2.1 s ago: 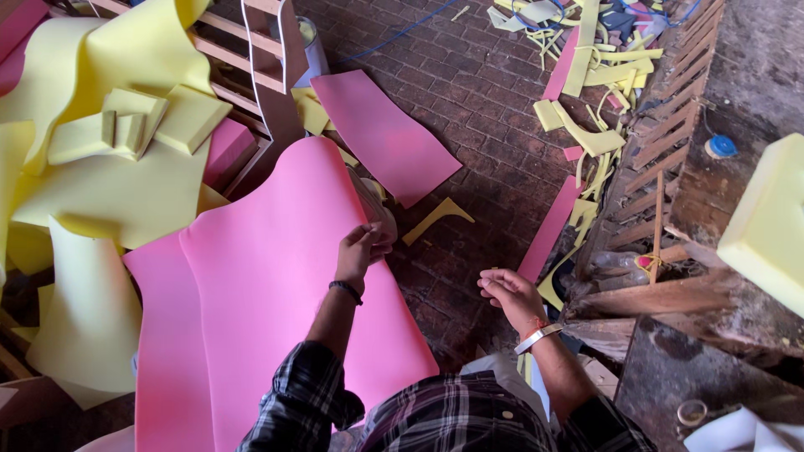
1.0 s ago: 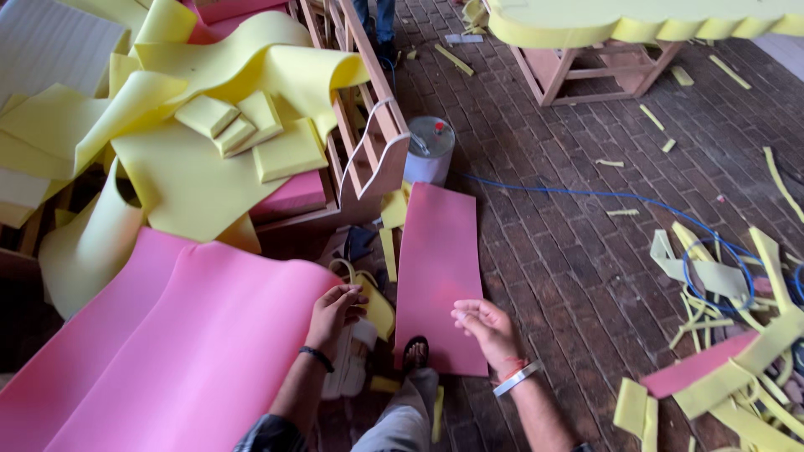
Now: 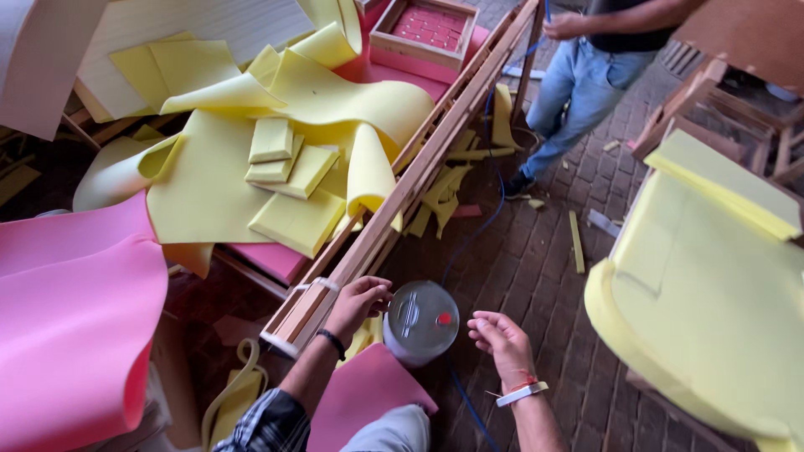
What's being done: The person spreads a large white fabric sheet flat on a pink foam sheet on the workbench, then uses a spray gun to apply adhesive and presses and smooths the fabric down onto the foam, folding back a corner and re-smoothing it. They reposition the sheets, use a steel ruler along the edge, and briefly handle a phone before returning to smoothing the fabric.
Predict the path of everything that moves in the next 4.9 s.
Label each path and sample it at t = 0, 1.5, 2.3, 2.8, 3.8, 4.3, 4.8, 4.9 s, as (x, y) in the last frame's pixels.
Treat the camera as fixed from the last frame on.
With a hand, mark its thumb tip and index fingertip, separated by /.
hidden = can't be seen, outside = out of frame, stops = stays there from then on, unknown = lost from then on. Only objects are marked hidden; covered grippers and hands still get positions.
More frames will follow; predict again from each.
metal spray gun: hidden (450, 108) outside outside hidden hidden hidden hidden
blue air hose: (462, 389) (536, 130) outside outside outside outside outside outside
left hand: (382, 288)/(387, 286) (477, 109)/(438, 93) outside unknown
right hand: (483, 322)/(476, 315) (486, 138)/(463, 134) outside outside outside outside outside unknown

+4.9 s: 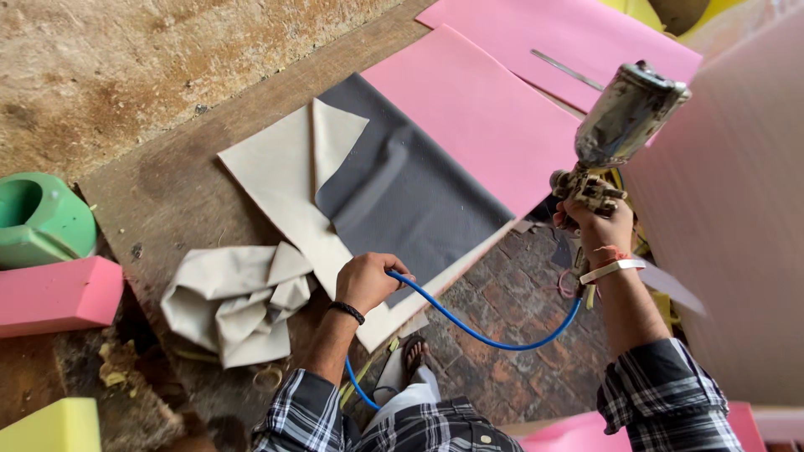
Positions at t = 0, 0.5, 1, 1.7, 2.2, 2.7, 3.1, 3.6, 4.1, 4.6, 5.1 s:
metal spray gun: (616, 138) (493, 23) outside (619, 46) (602, 125) (614, 35) (583, 42) (622, 68) outside (595, 98) (601, 44)
blue air hose: (462, 326) (457, 196) (502, 151) (580, 191) (589, 262) (578, 216) (571, 216) (609, 213) (580, 186) (594, 245) (584, 225)
left hand: (411, 279)/(404, 274) (407, 211)/(399, 211) (484, 188)/(476, 198) (522, 201)/(514, 200) (528, 252)/(520, 245) (514, 232)/(506, 229) (510, 230)/(501, 228) (545, 214)/(534, 210) (519, 211)/(511, 213) (535, 233)/(527, 234) (513, 240)/(506, 242)
right hand: (568, 198)/(568, 189) (478, 78)/(478, 70) (480, 27)/(483, 17) (598, 95)/(599, 90) (601, 173)/(592, 163) (595, 90)/(593, 77) (575, 97)/(570, 82) (615, 119)/(610, 110) (595, 50)/(594, 36) (598, 145)/(586, 134) (591, 99)/(585, 87)

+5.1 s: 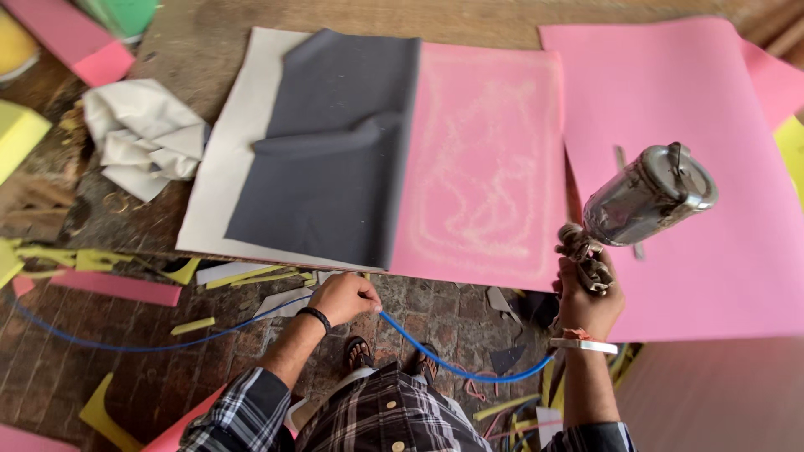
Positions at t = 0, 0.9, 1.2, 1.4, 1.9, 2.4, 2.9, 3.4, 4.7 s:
metal spray gun: (628, 215) (72, 85) (33, 69) (58, 64) (43, 69) (39, 82) (39, 82) hidden hidden
blue air hose: (440, 362) outside outside outside outside (14, 190) stops
white fabric sheet with grey backing: (308, 151) (308, 151) (308, 151) (308, 151) (308, 151) (328, 181) (302, 166) (351, 195) (369, 189)
left hand: (377, 309)/(374, 304) (90, 176)/(81, 160) (56, 136)/(20, 117) (76, 121)/(57, 107) (74, 127)/(47, 109) (247, 213)/(254, 202) (298, 264)/(304, 240) (377, 270)/(389, 240) (415, 278)/(416, 246)
right hand: (564, 260)/(577, 244) (43, 148)/(66, 131) (73, 144)/(101, 130) (106, 141)/(131, 128) (237, 189)/(261, 179) (273, 261)/(277, 249) (415, 218)/(412, 207) (564, 313)/(570, 306) (478, 270)/(506, 249)

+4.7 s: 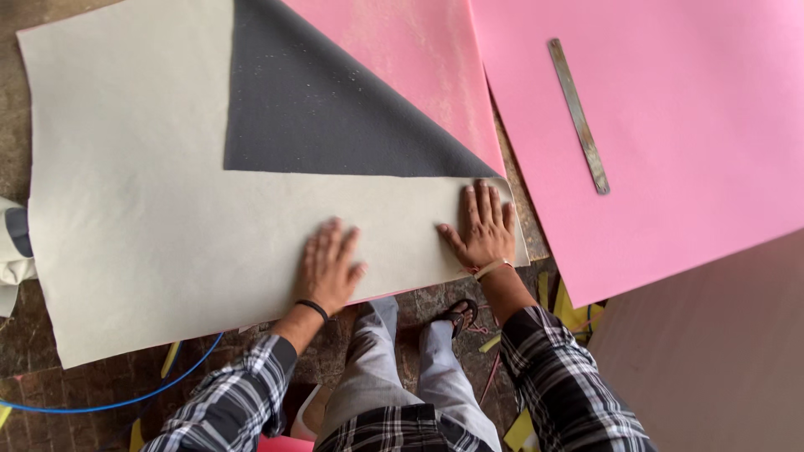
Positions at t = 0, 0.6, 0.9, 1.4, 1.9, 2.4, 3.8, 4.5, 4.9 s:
white fabric sheet with grey backing: (264, 176) (250, 169) (252, 159) (252, 159) (252, 159) (271, 172) (241, 132) (246, 158) (246, 158)
left hand: (366, 260)/(353, 222) (471, 130)/(471, 96) (496, 191)/(516, 161) (271, 231)/(247, 199) (216, 177)/(191, 150) (64, 157)/(37, 160) (283, 10)/outside (265, 8)/outside (271, 12)/outside
right hand: (435, 227)/(463, 186) (440, 231)/(472, 191) (440, 236)/(474, 198) (418, 227)/(446, 184) (237, 139)/(250, 96) (239, 136)/(252, 91) outside (278, 42)/(280, 0) outside

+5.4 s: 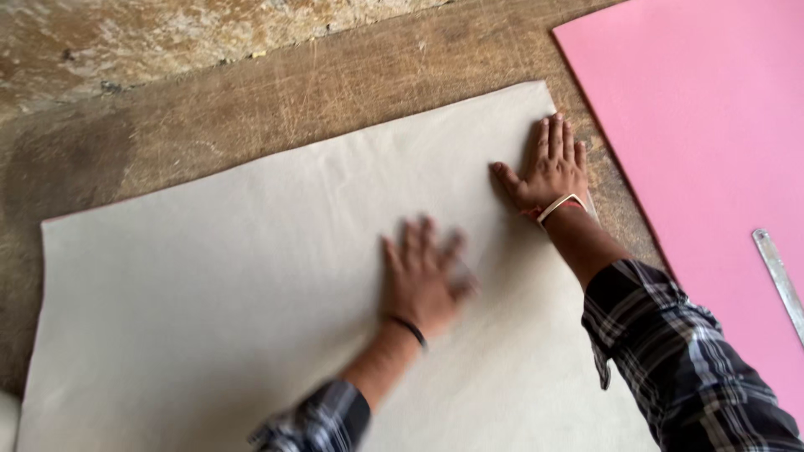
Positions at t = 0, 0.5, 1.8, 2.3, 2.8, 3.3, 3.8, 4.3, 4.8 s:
steel ruler: (781, 286) (781, 286) (781, 286) (781, 286) (722, 270) outside outside outside outside
left hand: (472, 281)/(455, 232) (545, 408)/(545, 346) outside outside outside outside outside outside outside
right hand: (494, 161)/(547, 116) (538, 278)/(598, 242) outside/(535, 426) outside/(625, 437) (730, 351)/(754, 331) outside outside outside outside

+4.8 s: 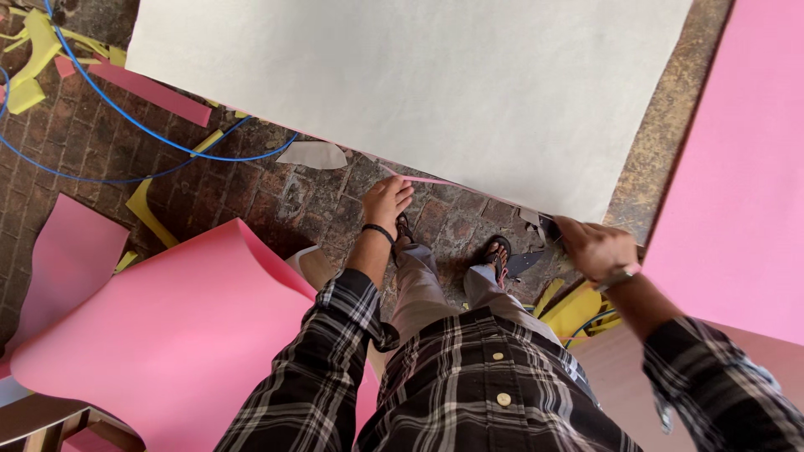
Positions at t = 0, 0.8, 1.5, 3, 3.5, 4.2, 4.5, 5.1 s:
steel ruler: (509, 203) (545, 210) (687, 182) (722, 187) stops
thin pink foam strip: (430, 181) (447, 202) (484, 242) hidden hidden hidden hidden hidden
black smartphone: hidden hidden hidden (508, 158) (538, 150) (547, 122) (543, 109) (519, 92)
left hand: (399, 177)/(402, 177) (370, 185)/(375, 183) (401, 194)/(400, 189) (375, 160)/(381, 155) (388, 174)/(392, 172) (383, 182)/(388, 179) (385, 175)/(390, 172) (385, 127)/(391, 126)
right hand: (556, 227)/(555, 215) (592, 226)/(585, 212) (653, 257)/(652, 250) (479, 211)/(500, 153) (551, 161)/(528, 137) (564, 128)/(526, 115) (552, 136)/(524, 99) (532, 106)/(509, 82)

